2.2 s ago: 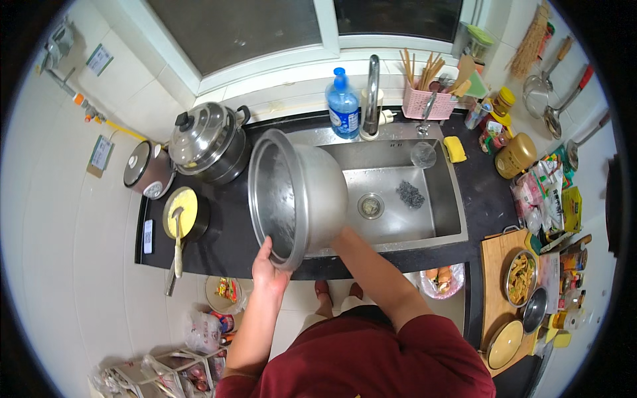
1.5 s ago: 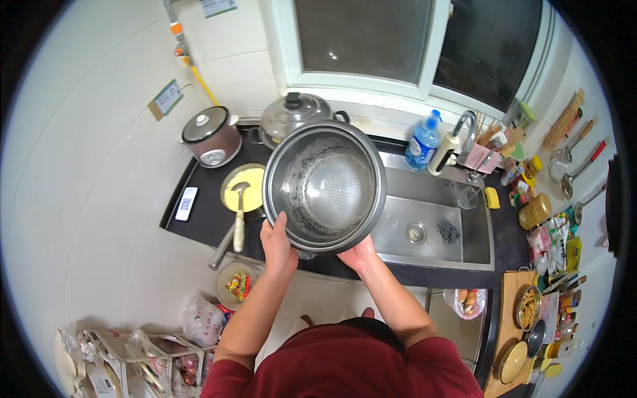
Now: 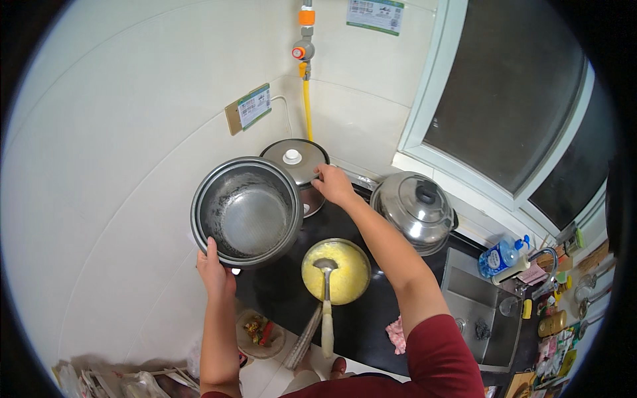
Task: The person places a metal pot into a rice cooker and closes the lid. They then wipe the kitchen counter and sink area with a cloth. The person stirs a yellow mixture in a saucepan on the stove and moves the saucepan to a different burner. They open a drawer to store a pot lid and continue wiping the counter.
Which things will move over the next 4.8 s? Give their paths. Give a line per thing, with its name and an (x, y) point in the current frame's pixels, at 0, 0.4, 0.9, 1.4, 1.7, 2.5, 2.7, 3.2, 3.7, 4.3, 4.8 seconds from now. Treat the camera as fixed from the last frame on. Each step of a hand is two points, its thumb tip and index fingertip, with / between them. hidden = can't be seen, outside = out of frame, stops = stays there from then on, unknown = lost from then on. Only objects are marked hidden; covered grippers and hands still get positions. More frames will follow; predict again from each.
metal inner pot: (247, 212) (240, 220) (238, 211) (282, 153) (286, 168) (292, 187) hidden hidden hidden hidden hidden
steel rice cooker lid with white knob: (295, 160) (292, 163) (298, 132) (306, 105) (287, 133) (293, 156) (293, 158) stops
brown rice cooker: (307, 189) (293, 179) (293, 179) (293, 179) (293, 179) (293, 179) (293, 179) (293, 179) (292, 185) stops
left hand: (209, 238)/(216, 234) (201, 245)/(208, 242) (198, 235)/(206, 233) (248, 160)/(253, 163) (258, 157)/(262, 161) (266, 177)/(269, 182) (263, 178)/(267, 182) (276, 185)/(261, 181) (272, 185)/(260, 181) (265, 185)/(252, 183) (258, 191)/(252, 192)
right hand: (316, 184)/(318, 173) (288, 165)/(285, 155) (308, 123)/(305, 121) (319, 97)/(312, 92) (295, 121)/(291, 118) (292, 151)/(288, 148) (292, 155)/(287, 153) (290, 157)/(285, 152) (321, 155)/(330, 159) (318, 164)/(328, 168) (330, 176)/(337, 174)

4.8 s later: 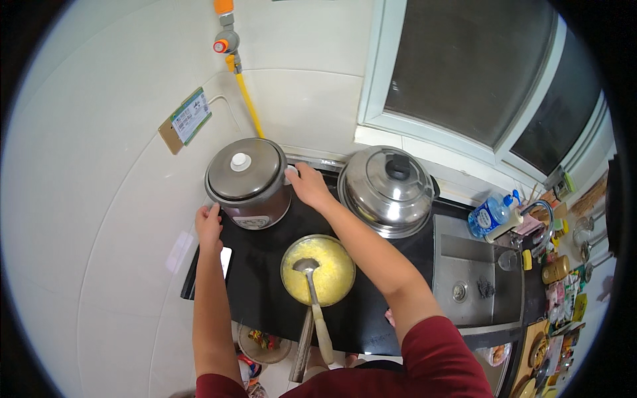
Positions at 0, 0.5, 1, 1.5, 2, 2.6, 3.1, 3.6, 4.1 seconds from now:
pink and blue cloth: hidden (412, 324) (421, 274) (404, 338) (503, 336) (537, 305) (536, 288) (521, 238) (487, 258)
left hand: (216, 204)/(212, 206) (220, 309)/(223, 306) (301, 371)/(300, 370) (361, 353)/(361, 351) (447, 340)/(445, 338) (469, 336)/(468, 335) (471, 321)/(469, 321) (463, 313)/(461, 311) (461, 286)/(453, 276)
right hand: (287, 171)/(296, 166) (399, 315)/(400, 299) (393, 279)/(395, 264) (382, 348)/(377, 337) (475, 346)/(480, 334) (519, 303)/(520, 297) (518, 290)/(520, 285) (504, 244)/(507, 235) (468, 264)/(468, 256)

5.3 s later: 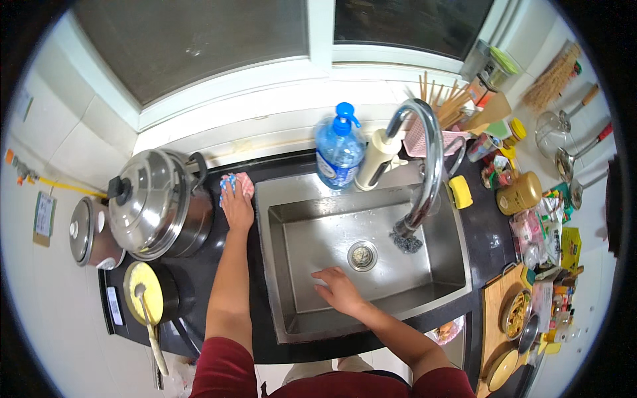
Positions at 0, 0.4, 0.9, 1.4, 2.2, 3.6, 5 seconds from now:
pink and blue cloth: (237, 185) (297, 164) (307, 187) (261, 230) (395, 172) (447, 194) (467, 248)
left hand: (250, 193)/(242, 179) (307, 175)/(303, 165) (305, 204)/(306, 196) (264, 239)/(266, 230) (394, 185)/(398, 179) (444, 209)/(443, 195) (409, 285)/(411, 280)
right hand: (319, 287)/(315, 275) (327, 288)/(324, 279) (331, 288)/(328, 279) (334, 285)/(332, 277) (404, 270)/(403, 261) (448, 204)/(445, 195) (466, 256)/(468, 245)

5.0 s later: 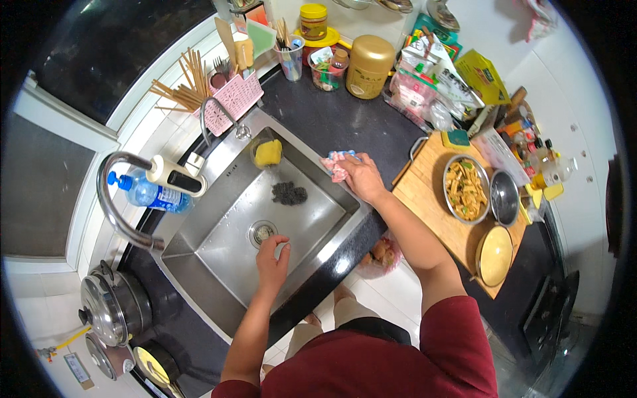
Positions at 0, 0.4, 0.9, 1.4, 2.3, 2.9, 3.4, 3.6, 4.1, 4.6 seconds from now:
pink and blue cloth: (339, 165) (340, 244) (228, 349) (160, 332) (199, 389) (302, 297) (213, 349) (188, 390) outside outside
metal ladle with cream handle: (166, 383) (166, 383) (166, 383) (166, 383) (166, 383) (166, 383) (166, 383) (166, 383) (167, 377) (166, 365)
left hand: (286, 247)/(285, 241) (259, 304)/(257, 299) (229, 349)/(225, 346) (231, 375)/(228, 374) (239, 378)/(237, 377) (260, 348)/(259, 346) (240, 360)/(237, 359) (213, 389)/(208, 388) outside/(185, 397) (202, 395)/(191, 389)
right hand: (344, 173)/(338, 162) (349, 244)/(346, 229) (254, 330)/(240, 322) (176, 312)/(167, 307) (228, 377)/(220, 376) (318, 287)/(310, 279) (238, 323)/(226, 316) (204, 366)/(189, 354) (193, 393)/(179, 383) (180, 375)/(177, 369)

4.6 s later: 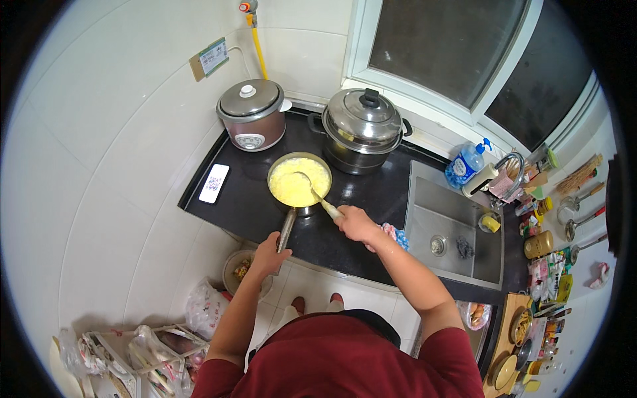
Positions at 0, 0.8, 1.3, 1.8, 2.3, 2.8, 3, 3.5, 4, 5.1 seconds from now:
metal ladle with cream handle: (320, 199) (324, 183) (325, 181) (323, 201) (316, 191) (320, 206) (309, 205) (326, 201) (319, 196) (321, 199)
right hand: (335, 221)/(336, 215) (341, 203)/(339, 200) (347, 199)/(342, 191) (349, 223)/(339, 208) (337, 216)/(331, 200) (350, 235)/(340, 217) (339, 231)/(328, 213) (341, 218)/(339, 206) (342, 212)/(339, 206) (346, 216)/(342, 209)

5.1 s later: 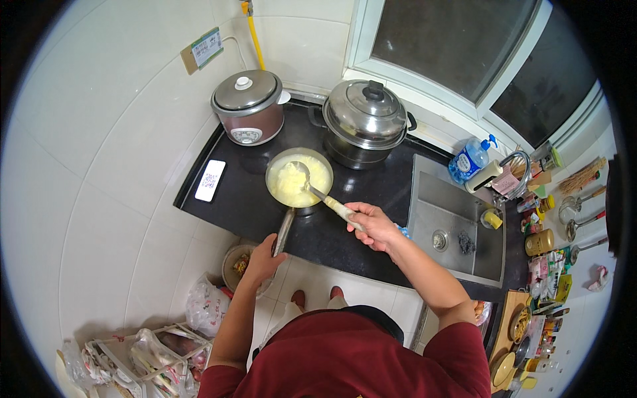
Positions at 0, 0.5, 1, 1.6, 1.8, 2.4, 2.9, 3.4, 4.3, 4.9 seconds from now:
pink and blue cloth: (401, 232) (401, 232) (401, 232) (401, 232) (401, 232) (401, 232) (401, 232) (337, 247) (235, 157) (317, 229)
metal ladle with cream handle: (323, 197) (323, 179) (333, 184) (325, 203) (324, 197) (339, 187) stops
left hand: (285, 255)/(275, 237) (284, 255)/(274, 236) (285, 255)/(274, 237) (295, 258)/(282, 238) (310, 260)/(292, 243) (360, 255)/(349, 246) (374, 240)/(362, 233) (325, 261)/(318, 254) (240, 253)/(244, 252) (259, 232)/(264, 234)
right hand: (350, 216)/(345, 208) (351, 198)/(338, 185) (356, 202)/(353, 197) (345, 204)/(338, 203) (350, 204)/(343, 200) (372, 207)/(358, 195) (399, 217)/(401, 204) (346, 267)/(341, 254) (247, 178)/(246, 169) (347, 264)/(346, 249)

